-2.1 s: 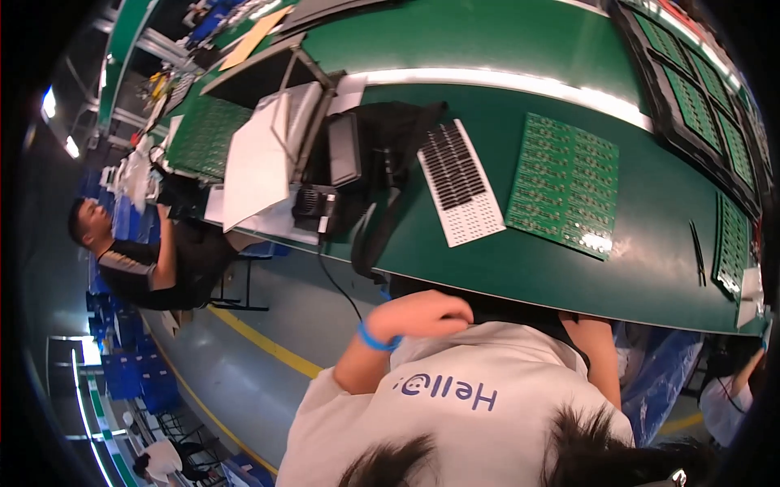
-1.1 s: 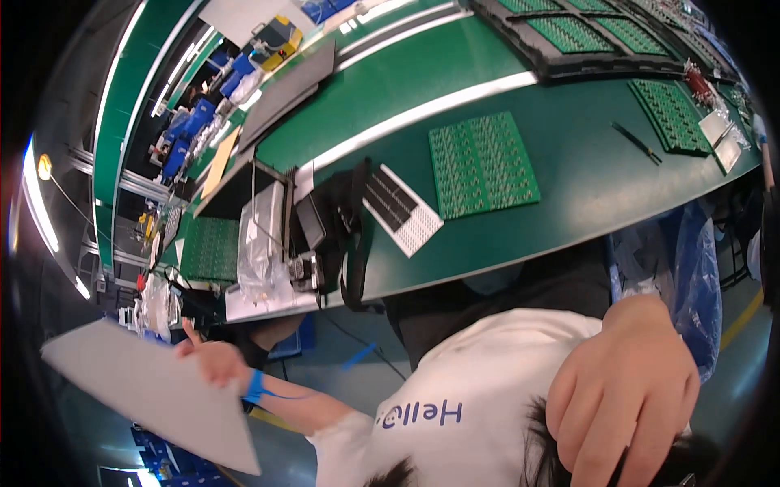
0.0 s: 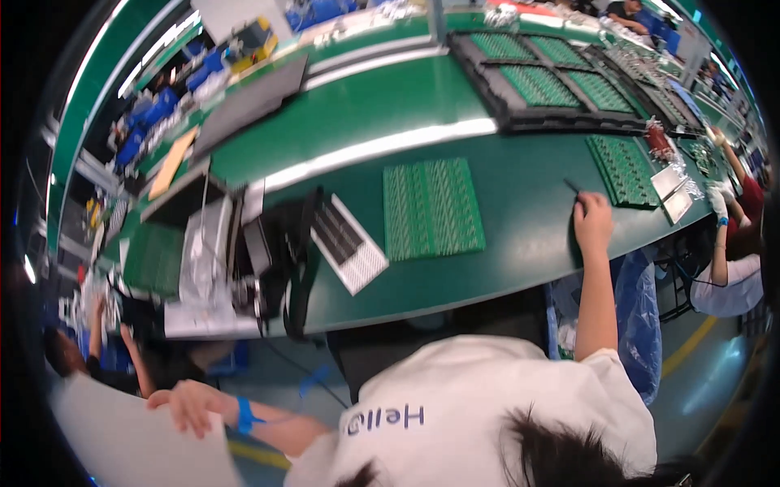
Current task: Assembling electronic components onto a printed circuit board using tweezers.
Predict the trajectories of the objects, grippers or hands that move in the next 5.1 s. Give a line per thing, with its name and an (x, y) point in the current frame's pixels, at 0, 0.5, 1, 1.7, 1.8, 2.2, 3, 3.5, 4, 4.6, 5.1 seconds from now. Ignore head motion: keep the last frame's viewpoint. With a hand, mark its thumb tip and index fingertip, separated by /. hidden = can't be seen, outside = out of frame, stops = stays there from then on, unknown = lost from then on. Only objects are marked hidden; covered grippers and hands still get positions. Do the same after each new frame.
white rectangular sheet: (140, 444) (206, 305) (129, 450) (131, 423) (193, 289) (196, 268) (196, 249) stops
green circuit board panel: (433, 208) (433, 208) (433, 208) (433, 208) (433, 208) (433, 208) (433, 208) (433, 208) (441, 225) (447, 230) (447, 230)
left hand: (169, 386)/(173, 392) (193, 373)/(187, 357) (165, 391)/(155, 374) (179, 367)/(169, 354) (181, 334)/(176, 321) (171, 290)/(172, 283) (372, 317)/(366, 289) (378, 314)/(375, 289) (441, 333)/(443, 308) (355, 322)/(358, 306) (371, 328)/(352, 301)
right hand: (584, 201)/(589, 189) (597, 187)/(597, 182) (596, 186)/(595, 181) (612, 204)/(613, 199) (614, 205)/(614, 200) (623, 213)/(623, 208) (566, 314)/(562, 314) (547, 325)/(543, 309) outside (597, 484)/(596, 471) (563, 269)/(567, 257)

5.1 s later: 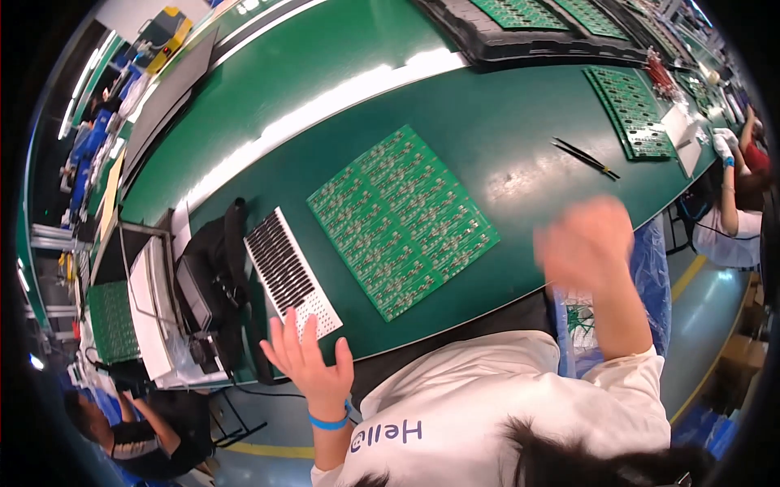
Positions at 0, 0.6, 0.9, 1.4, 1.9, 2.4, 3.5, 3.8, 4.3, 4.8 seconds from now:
white backing sheet with black adhesive strips: (289, 274) (324, 316) (321, 308) (319, 257) (326, 227) (325, 231) (286, 188) (297, 188) (282, 199) (282, 202)
green circuit board panel: (401, 220) (401, 220) (401, 220) (401, 220) (401, 220) (401, 220) (407, 232) (422, 241) (418, 254) (426, 261)
black tweezers: (586, 158) (526, 178) (478, 194) (366, 235) (400, 230) (399, 230) (461, 281) (482, 283) (402, 202) (414, 228)
small black adhesive strip: hidden hidden hidden hidden (367, 248) (375, 258) (447, 304) (473, 311) (391, 229) (407, 260)
small black adhesive strip: hidden hidden hidden hidden (338, 264) (346, 276) hidden hidden hidden (338, 239)
left hand: (347, 335)/(318, 313) (367, 364)/(371, 354) (383, 343)/(388, 342) (351, 274)/(325, 229) (375, 272)/(346, 216) (380, 281)/(359, 234) (389, 227)/(307, 154) (398, 239)/(327, 167) (409, 253)/(305, 190) (425, 284)/(315, 209)
right hand: (556, 240)/(562, 226) (526, 215)/(516, 198) (383, 331)/(370, 282) (372, 244)/(352, 195) (441, 227)/(427, 208) (438, 229)/(419, 209) (492, 280)/(477, 268) (507, 291)/(494, 276) (430, 206)/(423, 194) (456, 229)/(439, 212)

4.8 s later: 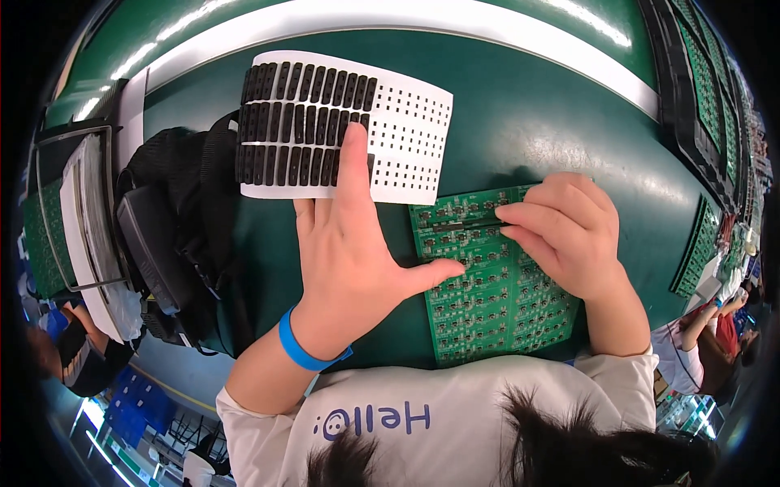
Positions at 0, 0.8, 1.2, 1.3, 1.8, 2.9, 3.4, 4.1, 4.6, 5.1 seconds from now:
white backing sheet with black adhesive strips: (339, 128) (350, 135) (344, 149) (345, 153) (346, 161) (348, 165) (352, 167) (347, 165) (347, 170) (344, 173)
green circuit board panel: (497, 278) (505, 300) stops
black tweezers: (497, 223) (509, 241) (503, 249) (503, 253) (506, 258) stops
small black adhesive strip: (448, 228) (465, 242) (459, 250) (459, 254) (461, 260) (463, 264) (464, 266) (459, 264) stops
small black adhesive strip: (370, 168) (381, 177) (372, 191) (373, 197) (379, 206) (382, 212) (386, 214) (379, 211) (379, 215) (374, 216)
left hand: (451, 256)/(361, 121) (449, 257)/(380, 131) (447, 271)/(368, 147) (447, 278)/(366, 153) (450, 286)/(370, 161) (451, 288)/(372, 165) (454, 291)/(377, 168) (450, 290)/(371, 167) (454, 292)/(372, 169) (450, 294)/(365, 171)
right hand: (518, 221)/(519, 204) (530, 242)/(531, 225) (530, 250)/(527, 233) (531, 255)/(529, 237) (538, 266)/(531, 246) unknown

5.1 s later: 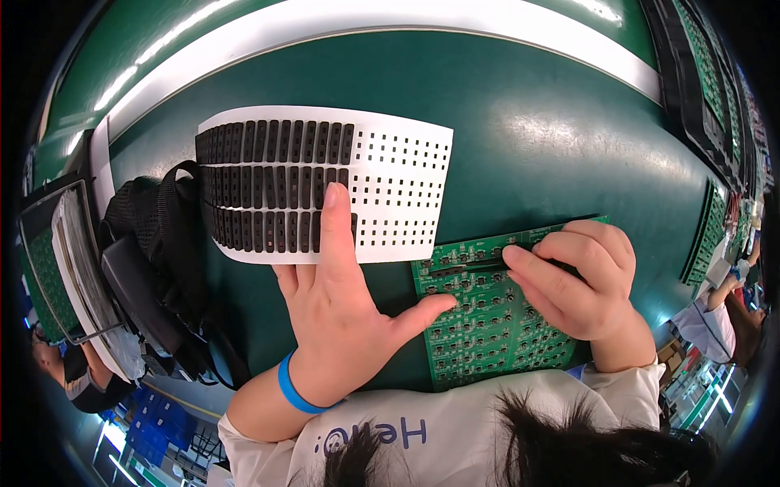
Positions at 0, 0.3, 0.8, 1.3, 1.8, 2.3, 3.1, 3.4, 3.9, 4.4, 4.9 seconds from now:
white backing sheet with black adhesive strips: (319, 187) (315, 188) (311, 188) (338, 182) (434, 160) (467, 168) (469, 164) (467, 145) (367, 116) (368, 129) (360, 141)
black tweezers: (497, 264) (494, 265) (493, 268) (528, 217) (505, 217) (503, 221) (508, 220) (514, 233) (600, 203) (542, 224) (541, 240)
small black adhesive strip: (355, 229) (350, 229) (345, 229) (309, 245) (413, 228) (445, 236) (441, 227) (460, 243) (482, 235) (498, 230) (500, 245)
left hand: (444, 299)/(336, 186) (442, 299)/(333, 185) (439, 299)/(328, 186) (368, 282)/(312, 177) (430, 241)/(426, 129) (465, 250)/(462, 142) (461, 246)/(470, 153) (455, 223)/(466, 144) (407, 192)/(445, 167) (429, 216)/(454, 187) (420, 238)/(447, 205)
right hand: (534, 268)/(527, 251) (536, 274)/(523, 250) (531, 268)/(523, 252) (534, 227)/(537, 199) (517, 214)/(531, 199) (518, 217)/(531, 207) (520, 218)/(535, 207) (528, 223)/(545, 213) (578, 204)/(586, 184) (558, 221)/(565, 211) (558, 235)/(566, 226)

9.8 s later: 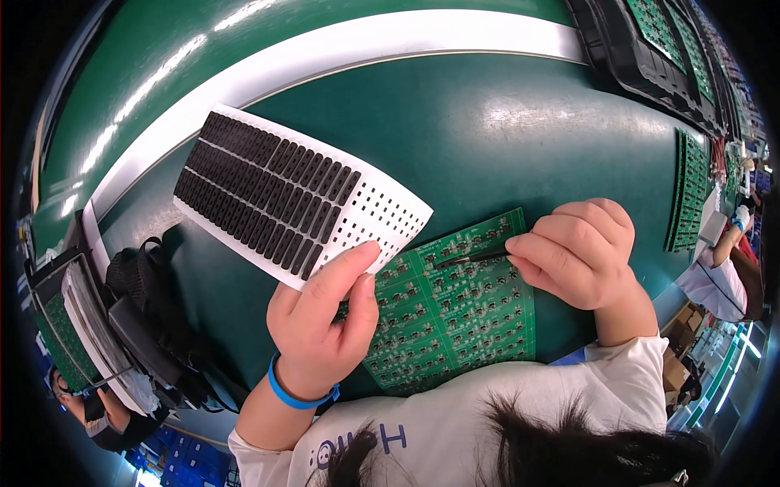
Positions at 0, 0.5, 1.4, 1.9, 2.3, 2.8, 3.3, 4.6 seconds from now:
left hand: (366, 273)/(379, 240) (364, 276)/(377, 244) (362, 278)/(375, 245) (361, 277)/(373, 244) (361, 277)/(373, 244) (362, 278)/(374, 245) (360, 280)/(372, 247) (349, 281)/(358, 251)

